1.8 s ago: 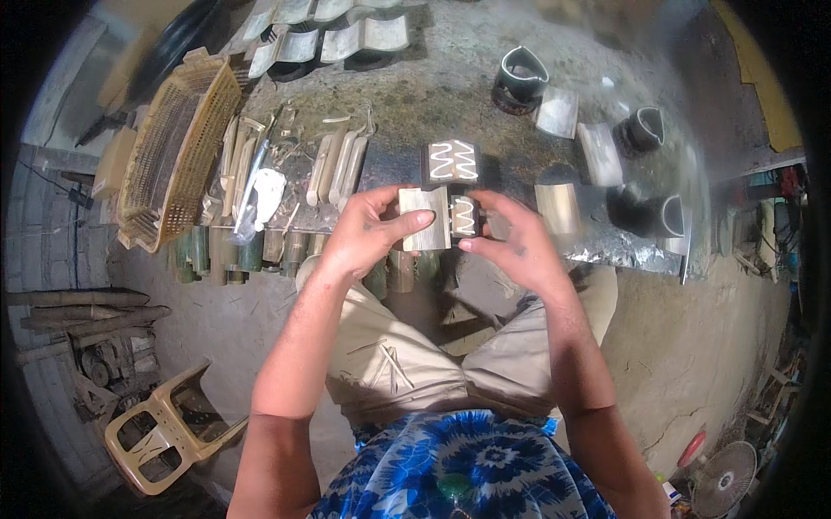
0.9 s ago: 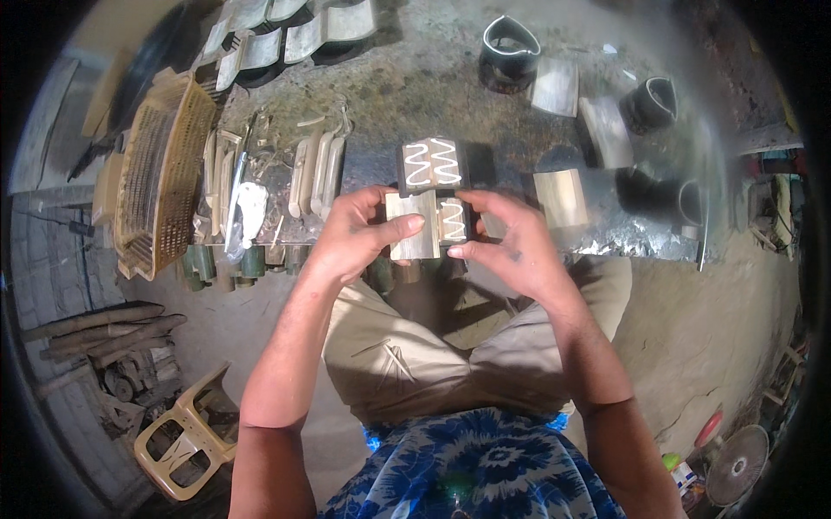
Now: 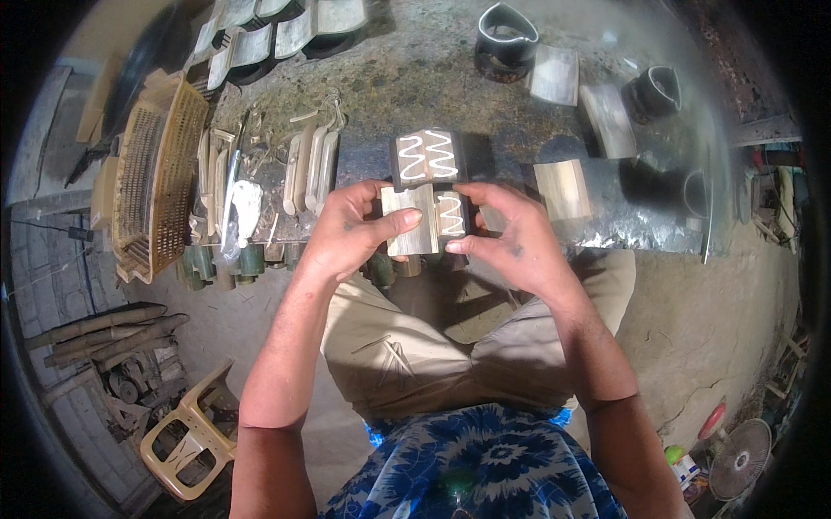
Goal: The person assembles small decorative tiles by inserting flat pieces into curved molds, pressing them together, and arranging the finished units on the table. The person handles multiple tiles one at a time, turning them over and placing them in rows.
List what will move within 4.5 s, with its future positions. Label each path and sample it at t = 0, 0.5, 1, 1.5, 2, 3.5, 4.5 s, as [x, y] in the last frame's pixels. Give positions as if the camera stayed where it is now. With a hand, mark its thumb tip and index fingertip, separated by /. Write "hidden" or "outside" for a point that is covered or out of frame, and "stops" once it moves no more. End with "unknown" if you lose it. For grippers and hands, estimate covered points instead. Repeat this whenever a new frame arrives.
curved greyish bamboo tile: [562, 189] [562, 189] [541, 258] [473, 214] [469, 209] stops
right hand: [456, 246]/[459, 193] [482, 257]/[491, 195] [543, 257]/[529, 236] [464, 219]/[470, 186] [459, 211]/[464, 194] stops

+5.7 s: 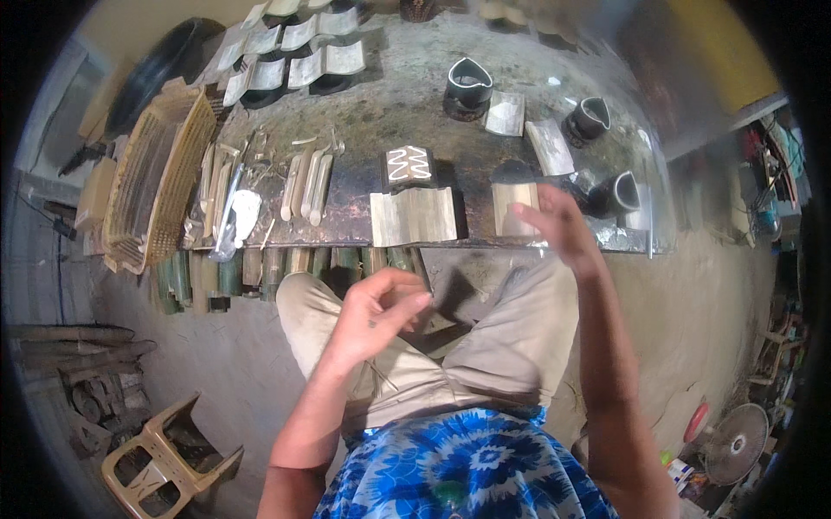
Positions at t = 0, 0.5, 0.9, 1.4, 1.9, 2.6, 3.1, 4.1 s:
dark two-tier bamboo house model: [409, 179] [409, 179] [409, 179] [409, 179] [416, 197] [426, 198] stops
curved greyish bamboo tile: [392, 218] [392, 218] [392, 218] [392, 218] [398, 239] stops
curved greyish bamboo tile: [434, 214] [434, 214] [434, 214] [434, 214] [440, 235] stops
curved yellowish bamboo tile: [515, 209] [499, 280] [437, 271] [336, 250] [345, 221] [388, 190] stops
curved yellowish bamboo tile: hidden hidden [490, 272] hidden hidden hidden hidden [521, 186]
left hand: [424, 296]/[419, 282] [483, 295]/[474, 290] [419, 272]/[411, 257] [341, 245]/[320, 220] [353, 212]/[342, 194] [397, 183]/[386, 178] stops
right hand: [513, 209]/[513, 193] [496, 258]/[489, 236] [450, 275]/[456, 253] [441, 202]/[446, 147] [445, 212]/[437, 169] [439, 216]/[432, 171] [439, 221]/[431, 174] [502, 168]/[505, 147]

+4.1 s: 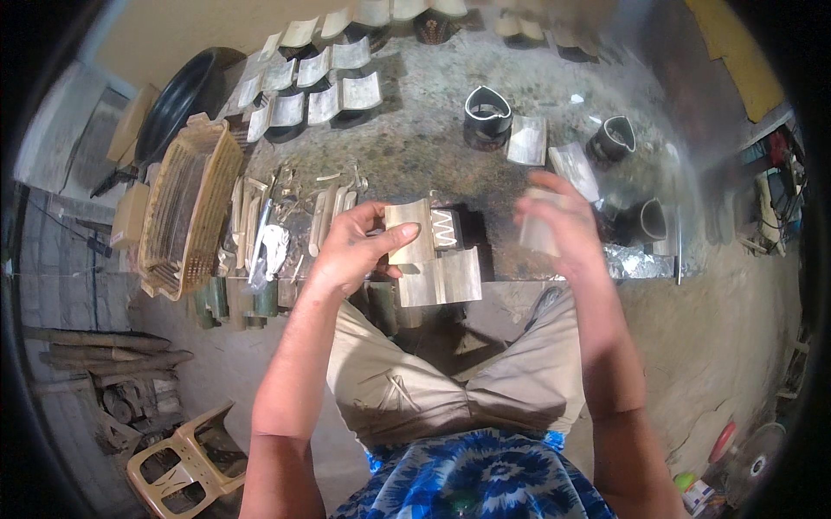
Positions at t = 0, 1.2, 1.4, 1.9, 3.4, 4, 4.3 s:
dark two-tier bamboo house model: [445, 236] [436, 257] [437, 258] hidden hidden hidden hidden
curved yellowish bamboo tile: [541, 221] [459, 225] stops
right hand: [521, 204]/[526, 179] [447, 227]/[448, 211] stops

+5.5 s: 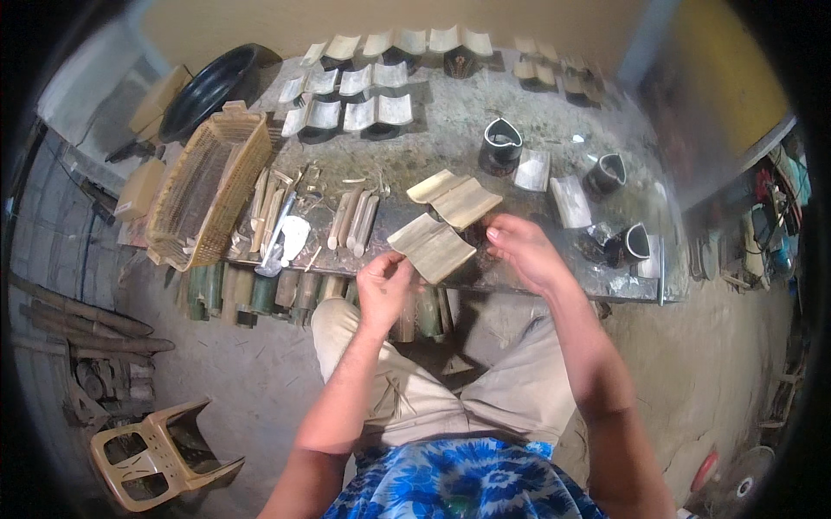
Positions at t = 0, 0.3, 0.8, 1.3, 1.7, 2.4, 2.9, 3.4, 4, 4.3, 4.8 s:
dark two-tier bamboo house model: [465, 235] [459, 215] [460, 205] [464, 198] [468, 193] [525, 204] [485, 188] [452, 203] [456, 224] [472, 202] [462, 195]
curved greyish bamboo tile: [418, 237] [429, 202] [437, 182] [444, 171] [425, 183] [562, 202] [521, 177] [475, 189] [464, 218] [443, 232] [430, 215]
curved greyish bamboo tile: [445, 258] [435, 211] [439, 189] [472, 176] [477, 182] [558, 193] [522, 170] [482, 179] [505, 216] [497, 242] [479, 237]
curved yellowish bamboo tile: [439, 188] [465, 157] [478, 141] [464, 147] [449, 138] [511, 140] [474, 122] [431, 129] [443, 141] [456, 163] [450, 156]
curved yellowish bamboo tile: [469, 204] [471, 163] [479, 148] [496, 142] [497, 137] [515, 132] [478, 114] [435, 121] [484, 148] [511, 175] [500, 174]
left hand: [409, 260]/[413, 259] [410, 227]/[421, 230] [415, 214]/[424, 220] [425, 206]/[429, 212] [424, 210]/[425, 207] [494, 232]/[497, 220] [459, 207]/[461, 198] [408, 206]/[418, 196] [402, 217]/[423, 204] [408, 229]/[416, 211] [434, 246]/[439, 253]
right hand: [490, 234]/[479, 220] [489, 217]/[483, 193] [491, 201]/[486, 177] [505, 191]/[499, 172] [505, 183]/[498, 167] [518, 207]/[489, 179] [502, 219]/[489, 213] [505, 218]/[484, 205] [502, 274]/[455, 216] [470, 283]/[490, 204] [456, 270]/[491, 200]

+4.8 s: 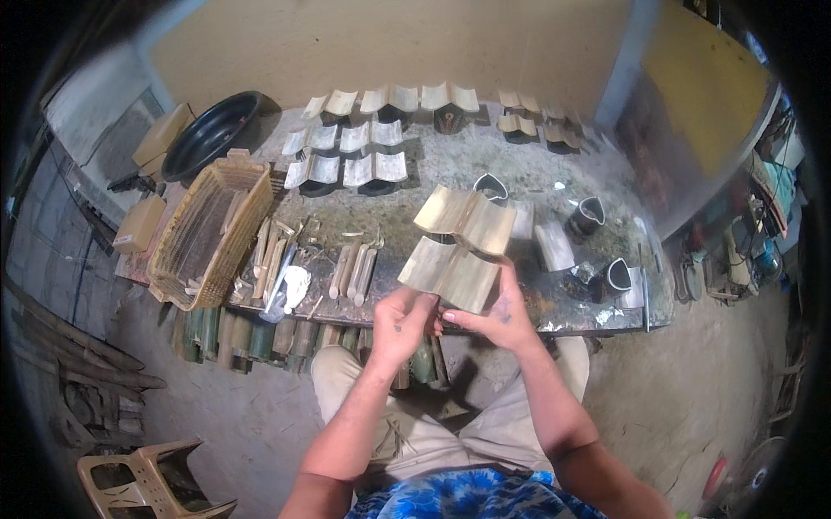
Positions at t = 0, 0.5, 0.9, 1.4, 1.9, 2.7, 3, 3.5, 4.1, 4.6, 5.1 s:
dark two-tier bamboo house model: [454, 247] [457, 254] [460, 247] [602, 167] [628, 148] [598, 143] stops
curved greyish bamboo tile: [426, 266] [419, 272] [429, 271] [565, 191] [612, 160] [583, 153] [582, 153] [590, 147] stops
curved greyish bamboo tile: [471, 284] [462, 293] [475, 285] [605, 207] [633, 171] [603, 159] [602, 160] [607, 154] stops
curved yellowish bamboo tile: [443, 211] [443, 219] [445, 215] [596, 130] [627, 127] [594, 123] stops
curved yellowish bamboo tile: [488, 226] [490, 238] [494, 229] [628, 152] [643, 141] [608, 134] stops
left hand: [430, 295]/[435, 300] [419, 301]/[428, 300] [431, 299]/[438, 299] [451, 291]/[446, 278] [421, 296]/[416, 295] [416, 303]/[411, 298] [419, 303]/[413, 296] [411, 299]/[407, 296] [418, 286]/[416, 285] [433, 282]/[430, 282] [436, 283]/[433, 283]
right hand: [451, 316]/[481, 250] [482, 276]/[488, 234] [479, 263]/[489, 225] [610, 184]/[609, 148] [638, 157]/[633, 144] [605, 145]/[600, 139] [604, 149]/[600, 143] [642, 180]/[642, 172] [646, 303]/[653, 297] [566, 326]/[568, 321] [518, 216]/[536, 206]

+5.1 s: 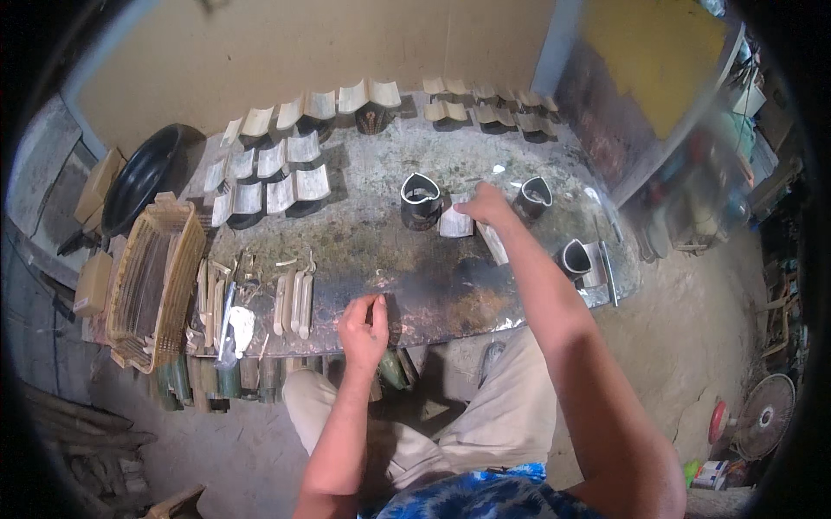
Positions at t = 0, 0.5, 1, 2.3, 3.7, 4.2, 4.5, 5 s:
stack of whitish bamboo tiles: [456, 217] [466, 266] [430, 321] [373, 220] stops
dark bamboo cup with white rim: [571, 262] [571, 262] [571, 262] [571, 262] [571, 262] [571, 262] [571, 262] [441, 294]
pale curved bamboo tile: [593, 265] [593, 265] [593, 265] [593, 265] [480, 367] [420, 373] [407, 375] [357, 393]
pale curved bamboo tile: hidden hidden hidden hidden [492, 359] [505, 343] [525, 296] [521, 300]
left hand: [379, 300]/[377, 299] [388, 303]/[388, 300] [426, 328]/[422, 320] [531, 280]/[526, 258] [487, 407]/[470, 357] [414, 394]/[419, 380] [392, 391]/[388, 384] [344, 369]/[363, 371]
right hand: [459, 208]/[476, 194] [472, 256]/[478, 243] [442, 317]/[445, 297] [592, 297]/[608, 280] [495, 358]/[487, 350] [511, 339]/[516, 323] [530, 291]/[532, 277] [444, 322]/[454, 264]

